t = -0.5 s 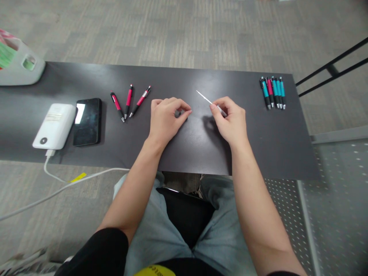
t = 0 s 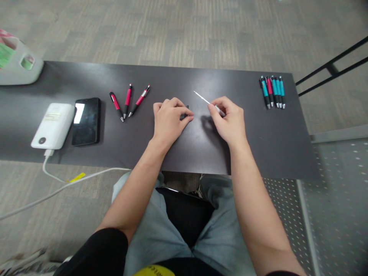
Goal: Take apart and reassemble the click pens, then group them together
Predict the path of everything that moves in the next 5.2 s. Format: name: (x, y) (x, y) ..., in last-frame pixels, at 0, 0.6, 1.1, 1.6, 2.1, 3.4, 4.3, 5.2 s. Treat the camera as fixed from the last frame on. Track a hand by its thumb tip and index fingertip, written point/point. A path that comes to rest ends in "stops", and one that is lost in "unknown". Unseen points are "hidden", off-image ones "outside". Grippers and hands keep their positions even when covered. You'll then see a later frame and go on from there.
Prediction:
black pen grip section: (183, 116) (181, 112) (178, 111) (175, 110) (175, 111) (181, 116) stops
small pen spring: (187, 107) (182, 117) stops
silver cone pen tip: hidden hidden hidden hidden hidden hidden (172, 109) (178, 115)
left hand: (192, 115)/(194, 115) (191, 119)/(189, 106) (176, 107)/(188, 101) (172, 105)/(181, 104) (177, 119)/(180, 107) (179, 111)/(183, 102) (169, 109)/(174, 104) (179, 113)/(177, 114)

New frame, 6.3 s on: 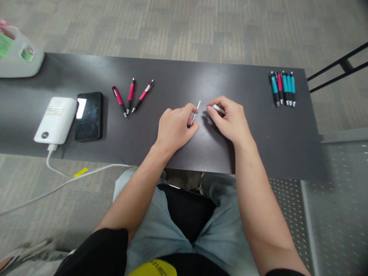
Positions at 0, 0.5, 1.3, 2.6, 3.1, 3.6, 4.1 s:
white pen barrel with black clicker: (219, 110) (209, 114) (208, 115) (206, 106) (208, 104) (215, 106) (212, 108)
left hand: (194, 120)/(197, 115) (175, 104)/(177, 101) (186, 120)/(191, 105) (206, 114)/(202, 100) (201, 109)/(201, 99) (206, 118)/(211, 114) (205, 120)/(208, 114)
right hand: (208, 108)/(207, 111) (199, 117)/(195, 113) (196, 117)/(194, 108) (198, 113)/(186, 110) (206, 109)/(201, 95) (212, 104)/(213, 100) (208, 108)/(208, 108)

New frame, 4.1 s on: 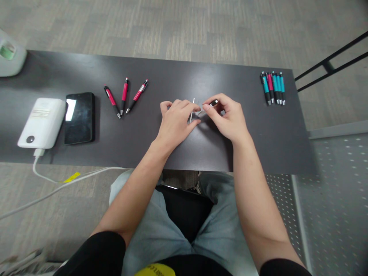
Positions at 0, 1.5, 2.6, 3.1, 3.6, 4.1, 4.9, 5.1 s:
white pen barrel with black clicker: (208, 107) (211, 115) (211, 115) (210, 115) (221, 111) (232, 95) (213, 108) (211, 110)
tiny white click mechanism piece: hidden (199, 115) (199, 115) (199, 115) (198, 114) (197, 101) (203, 104) (199, 106)
left hand: (201, 120)/(204, 114) (165, 98)/(167, 96) (170, 112)/(176, 112) (179, 110)/(184, 104) (198, 116)/(200, 115) (199, 103)/(197, 102) (201, 107)/(205, 105) (202, 108)/(204, 101)
right hand: (203, 108)/(204, 107) (222, 119)/(214, 108) (218, 109)/(215, 104) (216, 122)/(205, 114) (219, 115)/(218, 110) (229, 100)/(228, 94) (208, 113)/(207, 108) (206, 114)/(205, 111)

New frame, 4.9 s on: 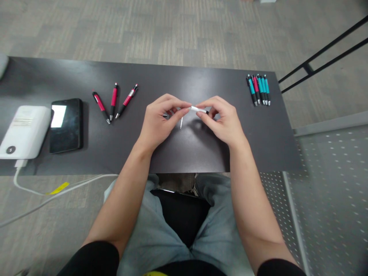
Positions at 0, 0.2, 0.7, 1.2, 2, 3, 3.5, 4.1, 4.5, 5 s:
white pen barrel with black clicker: (201, 110) (198, 112) (199, 111) (214, 98) (221, 97) (204, 110) (202, 111) (192, 114) (179, 114) (175, 118)
thin white ink refill: (182, 120) (182, 120) (182, 120) (183, 112) (193, 123) (172, 101) (173, 103) (172, 106) (164, 98) (159, 96)
left hand: (189, 110)/(193, 108) (190, 111)/(192, 104) (182, 110)/(178, 112) (186, 123)/(182, 123) (182, 120)/(183, 123) (165, 98)/(162, 101) (170, 99)/(164, 102) (182, 107)/(178, 105) (179, 99)/(173, 104) (174, 97)/(168, 101)
right hand: (197, 115)/(196, 111) (195, 117)/(193, 114) (194, 119)/(195, 110) (211, 100)/(219, 96) (218, 96)/(224, 94) (197, 115)/(198, 109) (198, 114)/(196, 111) (189, 122)/(188, 113) (179, 127)/(178, 118) (176, 129)/(175, 117)

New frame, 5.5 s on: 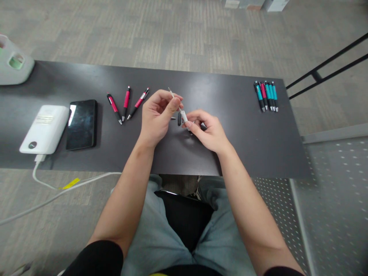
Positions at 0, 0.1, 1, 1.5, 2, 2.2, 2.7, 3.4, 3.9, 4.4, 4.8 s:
white pen barrel with black clicker: (186, 120) (186, 121) (187, 121) (187, 120) (187, 121) (187, 120) (188, 119) (188, 117) (187, 113) (206, 124) (208, 124)
thin white ink refill: (174, 98) (174, 98) (179, 102) (177, 101) (180, 102) (180, 101) (179, 102) (181, 102) (188, 107) (224, 118) (226, 118)
left hand: (185, 98)/(177, 104) (184, 98)/(177, 103) (188, 103)/(182, 105) (185, 101)/(180, 103) (187, 105)/(184, 105) (187, 105)/(186, 104) (186, 105)/(186, 103) (187, 106)/(187, 102) (196, 118)/(197, 112) (217, 129)/(219, 123) (221, 131)/(221, 122)
right hand: (184, 131)/(183, 120) (184, 131)/(183, 120) (184, 133)/(185, 121) (184, 133)/(186, 120) (184, 133)/(186, 121) (184, 133)/(186, 121) (185, 131)/(186, 120) (185, 129)/(186, 118) (192, 126)/(196, 111) (219, 124)/(220, 119) (223, 126)/(224, 119)

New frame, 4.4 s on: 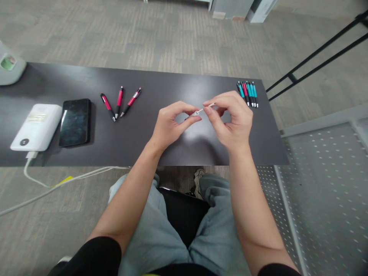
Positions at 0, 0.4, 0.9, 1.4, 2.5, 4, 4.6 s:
white pen barrel with black clicker: (193, 116) (194, 116) (195, 121) (192, 120) (180, 115) (153, 114) (160, 114)
thin white ink refill: (205, 108) (208, 109) (208, 105) (203, 103) (196, 106) (158, 90) (169, 101)
left hand: (202, 120)/(203, 114) (206, 121)/(205, 113) (206, 119)/(205, 114) (203, 119)/(197, 113) (196, 119)/(189, 112) (163, 109)/(158, 102) (171, 117)/(168, 109)
right hand: (202, 114)/(202, 109) (205, 116)/(206, 110) (205, 108)/(204, 107) (204, 107)/(199, 105) (198, 109)/(192, 109) (175, 117)/(174, 113) (179, 115)/(185, 110)

